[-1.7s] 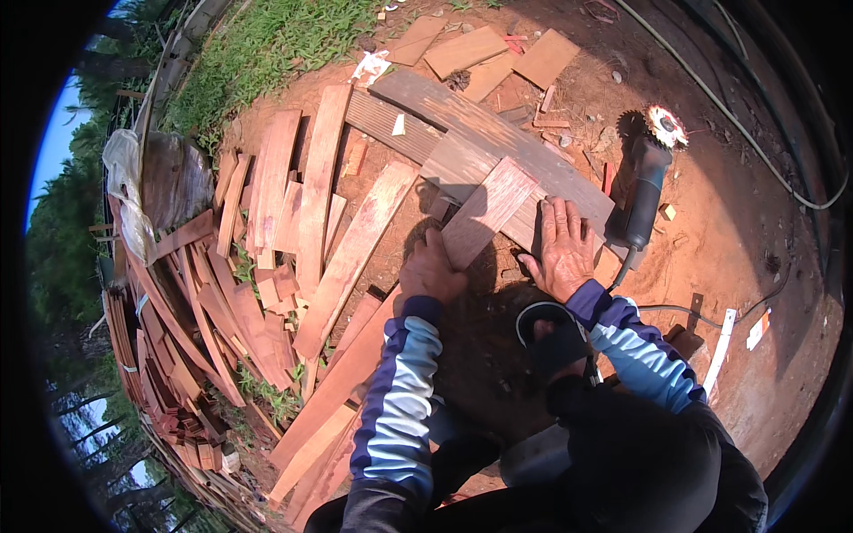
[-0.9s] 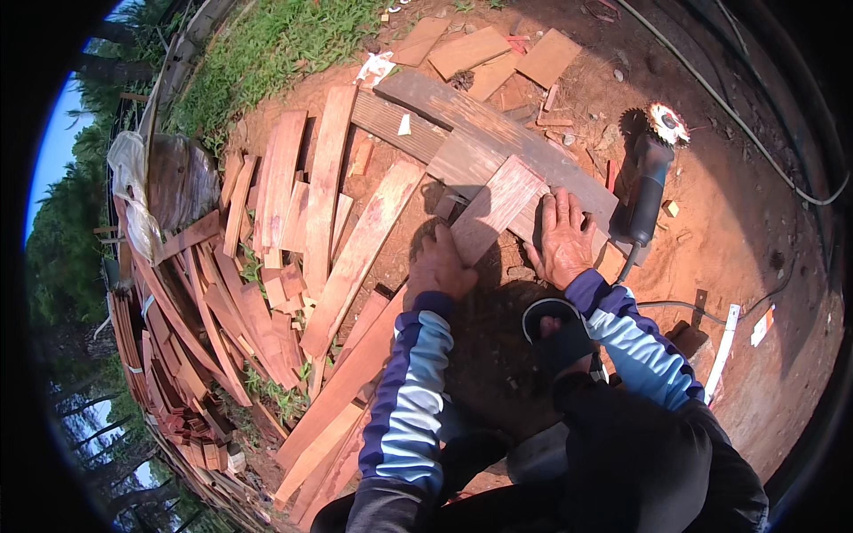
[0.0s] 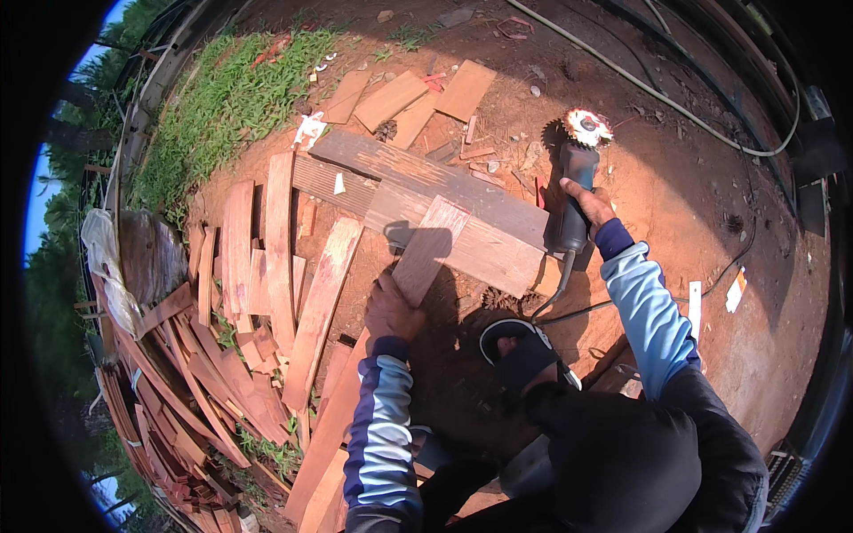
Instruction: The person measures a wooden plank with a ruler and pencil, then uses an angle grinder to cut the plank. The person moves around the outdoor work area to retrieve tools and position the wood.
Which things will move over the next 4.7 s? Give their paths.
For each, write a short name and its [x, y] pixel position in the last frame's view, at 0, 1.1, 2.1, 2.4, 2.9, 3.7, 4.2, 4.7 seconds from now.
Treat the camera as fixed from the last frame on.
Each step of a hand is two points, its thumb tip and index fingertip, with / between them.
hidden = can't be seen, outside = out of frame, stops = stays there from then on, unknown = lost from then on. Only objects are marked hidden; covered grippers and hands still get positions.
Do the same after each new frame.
angle grinder: [577, 187] [605, 188] [602, 219] [619, 216] [619, 223] [619, 226] [612, 214] [580, 204]
long reddish wooden plank: [355, 378] [360, 365] [377, 351] [377, 351] [377, 351] [377, 351] [377, 351] [350, 369]
left hand: [415, 309]/[389, 282] [444, 290]/[389, 253] [603, 314]/[600, 279] [624, 313]/[617, 277] [620, 314]/[620, 280] [627, 315]/[627, 282] [617, 305]/[597, 263] [441, 278]/[393, 250]
right hand: [562, 181]/[569, 194] [598, 192]/[589, 200] [639, 208]/[592, 210] [655, 206]/[613, 209] [654, 208]/[611, 212] [653, 201]/[612, 206] [604, 216]/[595, 225] [565, 217]/[570, 211]

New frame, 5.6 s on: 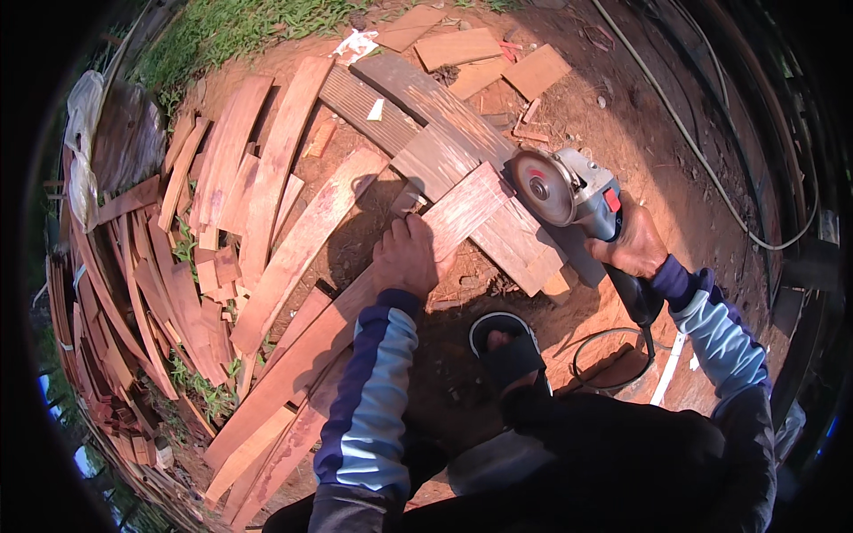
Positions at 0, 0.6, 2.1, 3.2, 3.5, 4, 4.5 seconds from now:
left hand: [432, 243]/[411, 223] [446, 252]/[414, 223] stops
right hand: [592, 241]/[607, 209] [584, 249]/[602, 221] [581, 247]/[601, 222] [581, 248]/[602, 224] [581, 247]/[600, 222] [580, 246]/[597, 220] [581, 246]/[588, 206]

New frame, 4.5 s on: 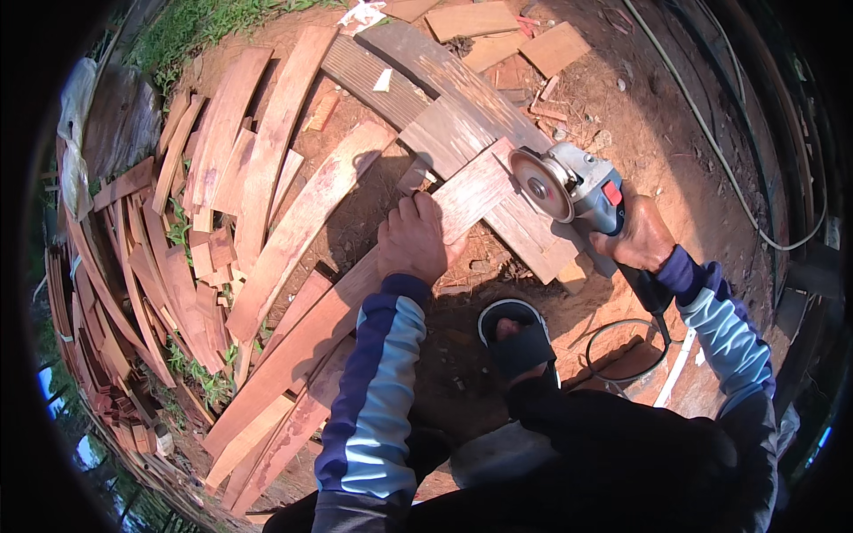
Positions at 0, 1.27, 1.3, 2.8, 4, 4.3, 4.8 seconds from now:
left hand: [455, 236]/[419, 203] [439, 224]/[421, 204] [439, 224]/[421, 204] [457, 234]/[424, 205] [456, 236]/[424, 206] [457, 234]/[424, 207] [463, 234]/[428, 204]

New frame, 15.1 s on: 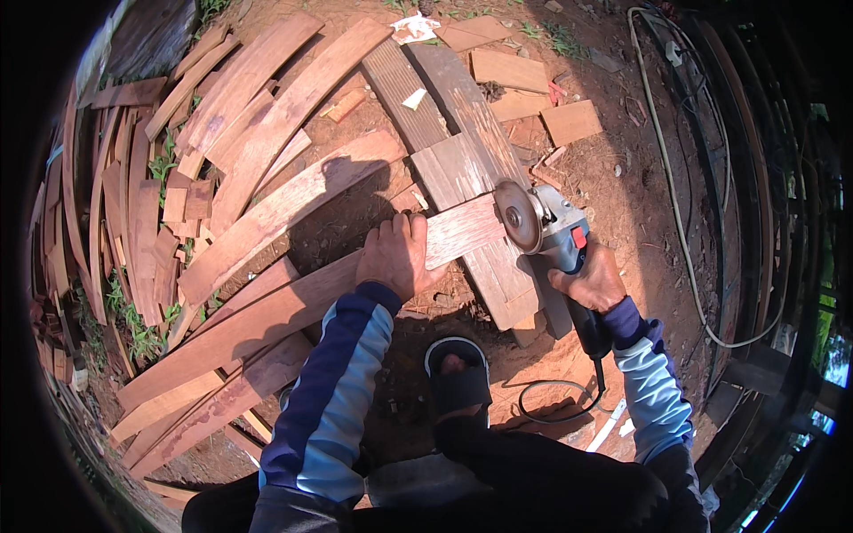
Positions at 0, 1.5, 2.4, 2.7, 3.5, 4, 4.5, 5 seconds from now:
angle grinder: [565, 248] [567, 239] [603, 234] [624, 255] [636, 275] [622, 279] [608, 276] [585, 267]
long reddish wooden plank: [315, 294] [312, 297] [317, 298] [311, 298] [287, 316] [281, 310] [302, 296] [316, 295]
left hand: [438, 261]/[414, 227] [442, 264]/[417, 225] [428, 261]/[407, 227] [431, 266]/[406, 216] [489, 152]/[478, 131] [427, 256]/[407, 213] [429, 255]/[413, 221] [437, 255]/[420, 209]
right hand: [555, 272]/[575, 249] [554, 264]/[567, 237] [587, 252]/[596, 231] [609, 269]/[618, 252] [626, 280]/[628, 273] [612, 286]/[616, 276] [596, 290]/[610, 269] [577, 290]/[595, 272]

